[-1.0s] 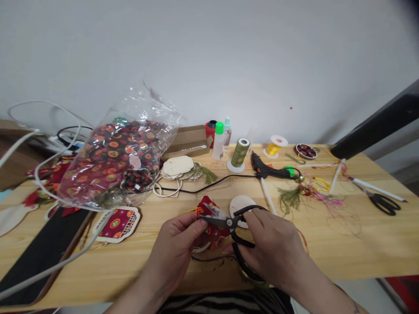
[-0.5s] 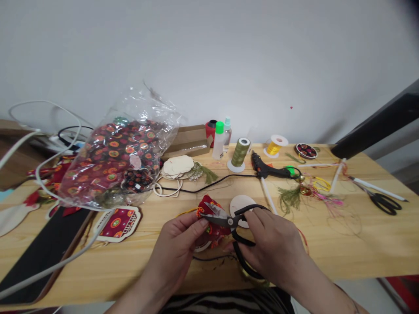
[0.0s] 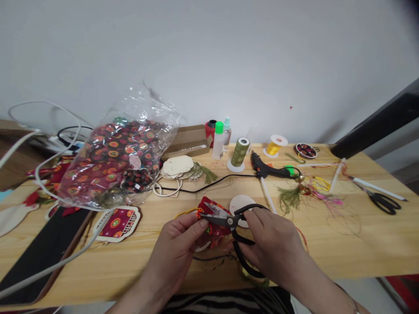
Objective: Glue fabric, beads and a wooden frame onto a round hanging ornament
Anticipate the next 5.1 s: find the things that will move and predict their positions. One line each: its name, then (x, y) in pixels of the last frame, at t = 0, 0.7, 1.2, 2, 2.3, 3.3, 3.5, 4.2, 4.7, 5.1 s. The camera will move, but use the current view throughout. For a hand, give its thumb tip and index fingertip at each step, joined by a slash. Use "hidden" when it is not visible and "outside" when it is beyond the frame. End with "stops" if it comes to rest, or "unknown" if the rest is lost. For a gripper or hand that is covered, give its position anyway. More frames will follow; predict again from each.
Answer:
black-handled scissors: (236, 224) (236, 223) (235, 224) (236, 225) (243, 216) (232, 227) stops
right hand: (244, 233)/(242, 222) (244, 233)/(244, 226) (244, 232)/(244, 230) (240, 233)/(246, 234) (243, 223)/(250, 223) (238, 235)/(241, 230) (237, 235)/(241, 229) (233, 240)/(240, 229) (240, 238)/(240, 227) (228, 245)/(240, 229)

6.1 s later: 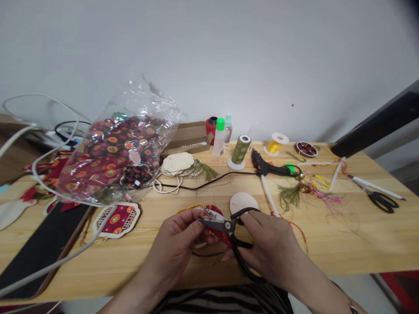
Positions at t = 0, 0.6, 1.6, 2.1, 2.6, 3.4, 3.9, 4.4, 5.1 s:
black-handled scissors: (233, 228) (234, 228) (236, 231) (235, 230) (255, 218) (239, 203) (232, 205) (236, 201) (220, 211)
round red patterned fabric piece: (213, 226) (214, 226) (213, 227) (212, 228) (209, 223) (199, 224) (198, 230) (201, 227) (203, 232)
left hand: (211, 220)/(214, 217) (210, 220)/(214, 216) (211, 227)/(212, 223) (211, 225)/(212, 224) (204, 218)/(207, 217) (170, 211)/(193, 207) (201, 220)/(198, 219) (204, 220)/(211, 211) (213, 219)/(215, 220)
right hand: (233, 237)/(241, 233) (234, 237)/(244, 232) (248, 236)/(246, 232) (247, 237)/(244, 230) (240, 225)/(250, 228) (214, 221)/(226, 216) (212, 226)/(219, 218) (216, 218)/(223, 212) (214, 214)/(216, 216)

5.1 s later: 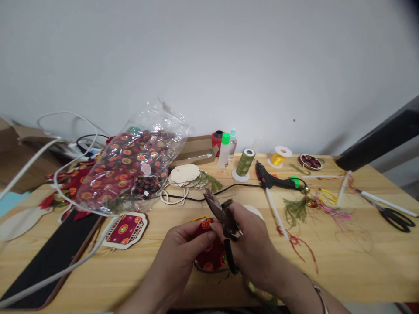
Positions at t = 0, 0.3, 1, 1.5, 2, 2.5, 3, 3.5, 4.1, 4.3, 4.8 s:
black-handled scissors: (227, 224) (271, 188) (234, 243) (228, 235) stops
round red patterned fabric piece: (210, 245) (208, 243) (206, 233) (206, 233) (206, 233) (207, 234) stops
left hand: (220, 232)/(222, 233) (210, 227)/(217, 226) (208, 221)/(210, 216) (207, 225)/(212, 224) (209, 226)/(212, 222) (209, 225)/(213, 225) (209, 226)/(215, 226) (209, 227)/(215, 225) (209, 225)/(214, 222) (207, 226)/(212, 225) (208, 226)/(213, 226)
right hand: (221, 227)/(223, 229) (247, 192)/(255, 196) (225, 267)/(237, 249) (221, 250)/(231, 242) (228, 244)/(232, 240) (224, 246)/(232, 243) (222, 252)/(230, 249) (225, 259)/(229, 257) (223, 260)/(229, 254) (220, 257)/(232, 247) (223, 251)/(232, 243)

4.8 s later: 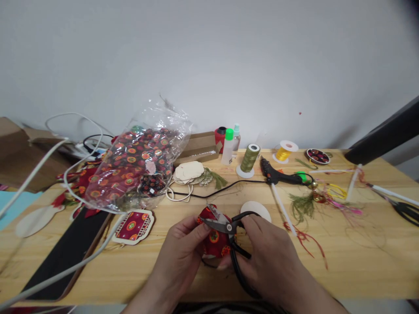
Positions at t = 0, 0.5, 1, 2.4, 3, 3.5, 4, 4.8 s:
black-handled scissors: (234, 230) (234, 230) (233, 231) (259, 206) (242, 232) (235, 231) stops
round red patterned fabric piece: (213, 232) (213, 232) (214, 232) (226, 235) (216, 230) (218, 236) stops
right hand: (230, 246)/(239, 239) (230, 246)/(240, 239) (229, 241)/(239, 241) (235, 217)/(244, 213) (227, 269)/(239, 244) (234, 248)/(241, 240) (232, 244)/(242, 238) (233, 247)/(241, 236)

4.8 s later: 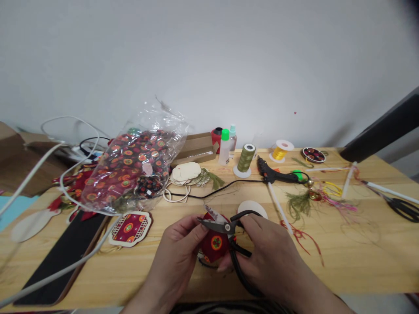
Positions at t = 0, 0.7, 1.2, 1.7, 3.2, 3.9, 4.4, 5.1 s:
black-handled scissors: (232, 230) (231, 230) (257, 223) (256, 209) (235, 232) stops
left hand: (214, 221)/(216, 220) (211, 223)/(212, 221) (209, 220)/(211, 216) (192, 212)/(210, 212) (213, 218)/(215, 217) (214, 219)/(215, 216) (215, 221)/(217, 221) (214, 224)/(215, 221)
right hand: (229, 246)/(236, 235) (229, 244)/(236, 238) (237, 226)/(245, 228) (233, 225)/(242, 218) (229, 248)/(238, 242) (230, 240)/(238, 234) (230, 240)/(237, 232) (229, 244)/(238, 238)

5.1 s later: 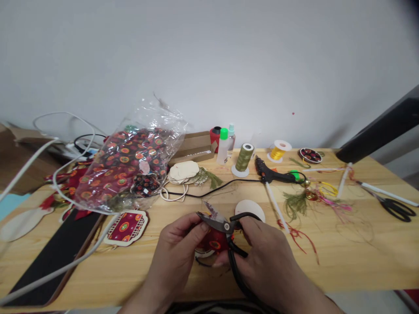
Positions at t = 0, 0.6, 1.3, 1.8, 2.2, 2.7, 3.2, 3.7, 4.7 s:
black-handled scissors: (231, 229) (232, 229) (232, 231) (232, 229) (239, 223) (237, 230) (233, 230) stops
left hand: (212, 223)/(213, 220) (211, 223)/(213, 217) (213, 217)/(212, 216) (214, 220)/(213, 217) (213, 218)/(213, 214) (209, 217)/(209, 212) (213, 220)/(212, 216) stops
right hand: (227, 243)/(236, 237) (228, 242)/(238, 242) (227, 248)/(239, 242) (232, 244)/(238, 239) (236, 237)/(245, 236) (237, 241)/(241, 234) (237, 240)/(239, 236) (239, 241)/(239, 235) (235, 242)/(240, 240)

